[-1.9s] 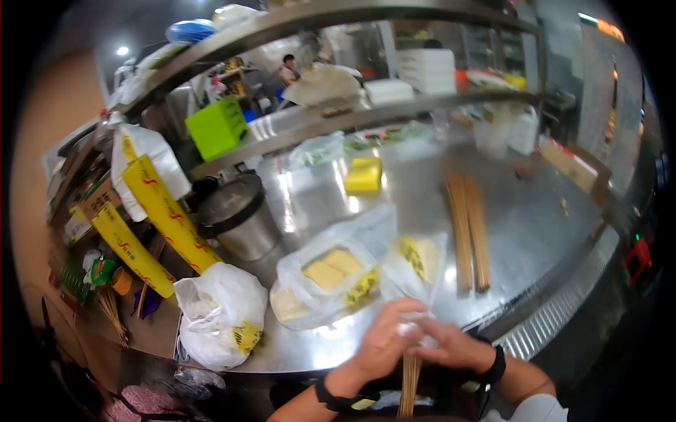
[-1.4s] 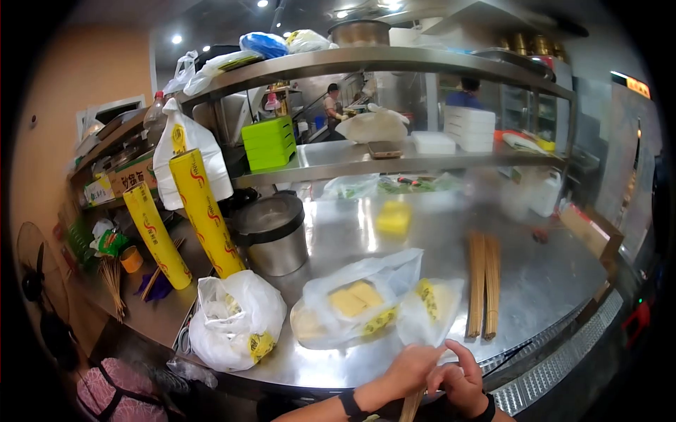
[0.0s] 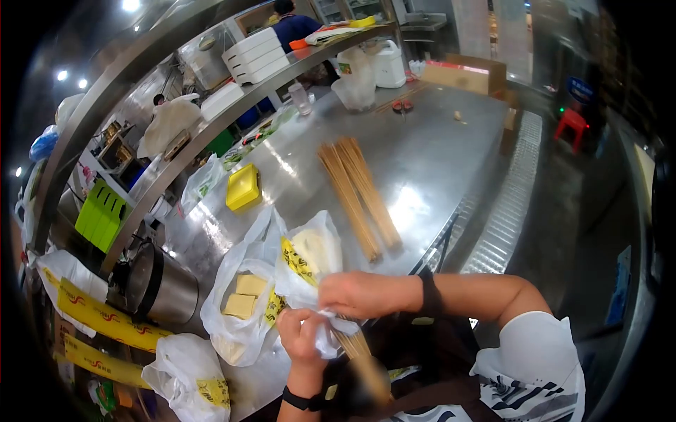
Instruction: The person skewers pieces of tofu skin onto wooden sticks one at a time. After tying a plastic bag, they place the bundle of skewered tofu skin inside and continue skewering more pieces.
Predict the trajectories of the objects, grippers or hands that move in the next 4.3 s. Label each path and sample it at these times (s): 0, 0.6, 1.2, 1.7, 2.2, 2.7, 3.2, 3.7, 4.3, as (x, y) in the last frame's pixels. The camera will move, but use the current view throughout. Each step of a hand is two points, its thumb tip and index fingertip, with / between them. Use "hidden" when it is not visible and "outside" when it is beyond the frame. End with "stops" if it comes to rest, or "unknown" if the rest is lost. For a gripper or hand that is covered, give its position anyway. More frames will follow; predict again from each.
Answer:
skewer bundle wrapped in a small white plastic bag: (323, 290) (328, 297) (304, 201) (309, 186) stops
bundle of wooden skewers: (350, 203) (350, 203) (350, 203) (350, 201) (264, 304) (256, 310) (260, 301) (274, 279) (272, 288)
left hand: (322, 314)/(320, 317) (276, 333)/(264, 313) (261, 345)/(260, 342) (269, 313)/(270, 301) (231, 297)/(234, 275) (216, 291)/(220, 291) (214, 293)/(217, 295) (236, 308)/(227, 301) (239, 312)/(237, 310)
right hand: (333, 306)/(329, 305) (358, 381)/(352, 324) (333, 227)/(324, 198) (350, 208)/(353, 193) (257, 312)/(258, 302) (247, 314)/(257, 316) (258, 312)/(261, 314) (265, 283)/(266, 282) (264, 295)/(265, 293)

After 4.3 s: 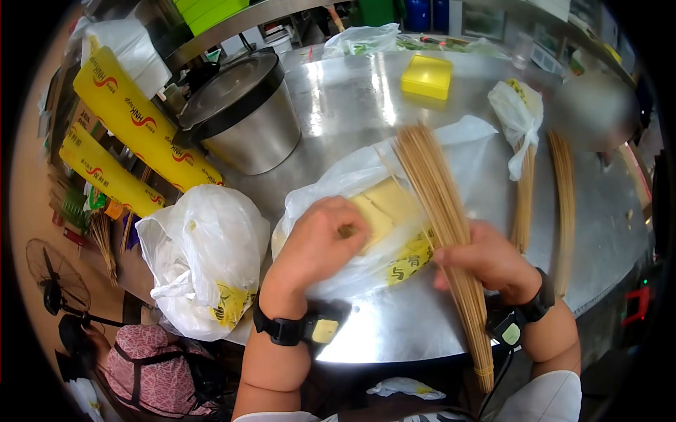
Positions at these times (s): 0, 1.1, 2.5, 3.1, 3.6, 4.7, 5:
bundle of wooden skewers: (456, 251) (450, 258) (484, 260) (482, 260) (482, 261) (473, 266) (468, 269)
stack of yellow tofu skin sheets: (392, 198) (392, 198) (407, 206) (400, 208) (402, 190) (357, 223) (357, 223)
yellow tofu skin piece: hidden hidden hidden hidden hidden (347, 212) (335, 179)
left hand: (362, 234)/(360, 229) (347, 230)/(353, 224) (391, 214)/(412, 194) (392, 208)/(403, 193) (393, 201)/(401, 172) (336, 240)/(339, 224) (324, 183)/(324, 177)
right hand: (438, 253)/(429, 241) (434, 258)/(426, 246) (457, 237)/(447, 226) (456, 238)/(446, 228) (452, 238)/(446, 229) (450, 260)/(442, 252) (445, 271)/(433, 257)

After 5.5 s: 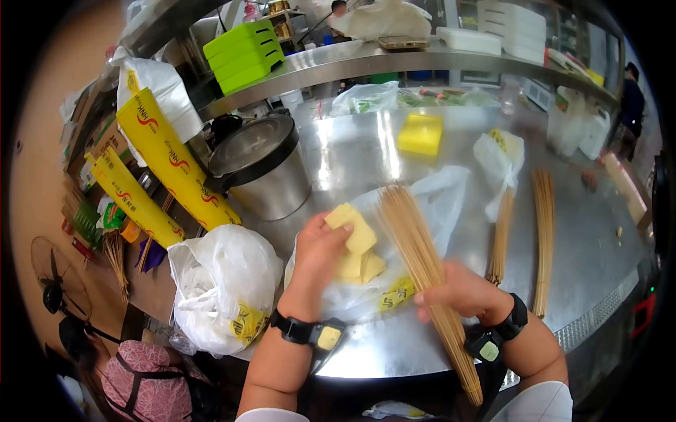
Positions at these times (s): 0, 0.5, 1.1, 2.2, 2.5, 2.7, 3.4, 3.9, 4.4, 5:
bundle of wooden skewers: (434, 290) (428, 312) (431, 296) (424, 293) (424, 292) (423, 292) (423, 292) (431, 289) (433, 287) (426, 289)
yellow tofu skin piece: (352, 228) (350, 240) (360, 241) (345, 223) (350, 221) (353, 229) (354, 227) (370, 232) (385, 244) (383, 245)
left hand: (347, 221)/(345, 208) (350, 240)/(347, 221) (353, 227)/(355, 222) (337, 219)/(339, 206) (346, 224)/(346, 207) (345, 224)/(345, 208) (342, 221)/(340, 209) (363, 233)/(356, 220) (386, 253)/(386, 239) (390, 252)/(383, 233)
right hand: (418, 297)/(408, 284) (410, 304)/(404, 296) (412, 300)/(408, 298) (407, 303)/(404, 287) unknown

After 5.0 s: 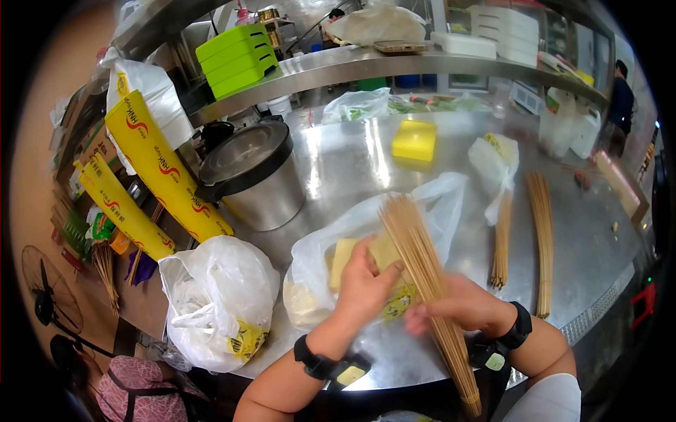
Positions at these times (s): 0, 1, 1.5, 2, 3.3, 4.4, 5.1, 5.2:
yellow tofu skin piece: (388, 253) (397, 258) (397, 258) (396, 259) (391, 270) (388, 270) hidden hidden
yellow tofu skin piece: hidden (347, 262) (347, 262) (346, 263) (340, 232) (353, 238) (371, 248) (362, 238)
left hand: (394, 260)/(385, 241) (349, 266)/(346, 254) (338, 287)/(341, 270) (335, 267)/(337, 261) (324, 224)/(331, 220) (345, 228)/(338, 210) (363, 242)/(358, 230) (356, 237)/(349, 222)

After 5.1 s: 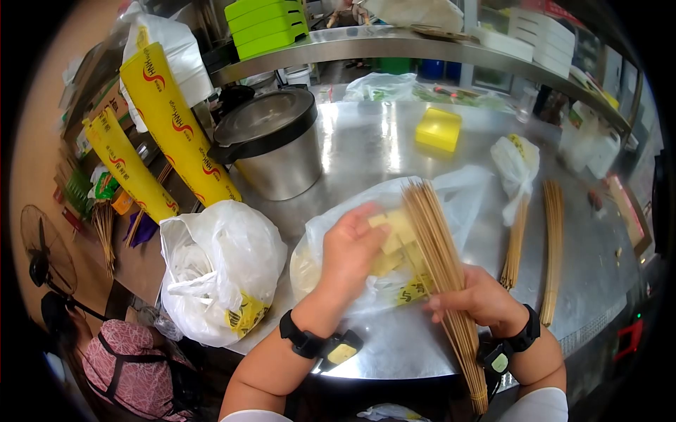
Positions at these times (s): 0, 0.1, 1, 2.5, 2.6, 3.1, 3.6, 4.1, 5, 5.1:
yellow tofu skin piece: (392, 230) (385, 219) (409, 237) (420, 251) (418, 249) stops
left hand: (384, 223)/(379, 210) (378, 216)/(371, 201) (410, 242)/(401, 225) (404, 242)/(404, 242) (394, 238)/(393, 235) (366, 254)/(351, 248) (367, 251)/(371, 244) (360, 252)/(358, 249) (363, 248)/(358, 243) (362, 248)/(358, 243)

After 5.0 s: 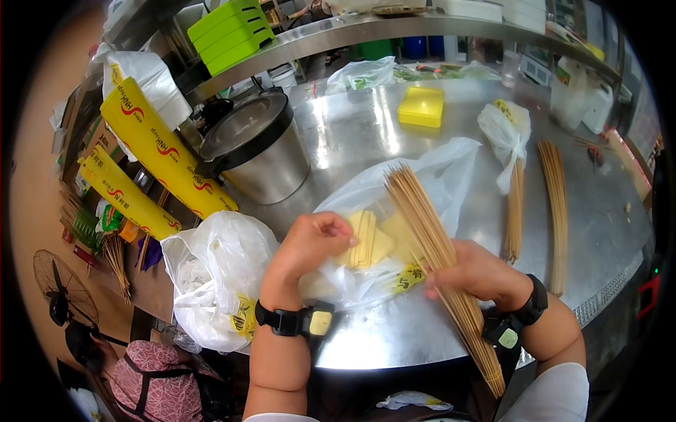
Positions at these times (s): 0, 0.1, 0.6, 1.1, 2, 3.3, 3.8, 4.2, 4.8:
yellow tofu skin piece: (352, 235) (352, 235) (343, 235) (326, 198) (354, 199) (366, 204) (380, 208) (395, 222) (397, 226)
left hand: (352, 238)/(347, 233) (352, 238)/(347, 234) (332, 226)/(331, 225) (329, 214)/(327, 207) (348, 199)/(337, 177) (355, 200)/(351, 184) (378, 214)/(366, 197) (400, 229)/(396, 209) (403, 234)/(399, 217)

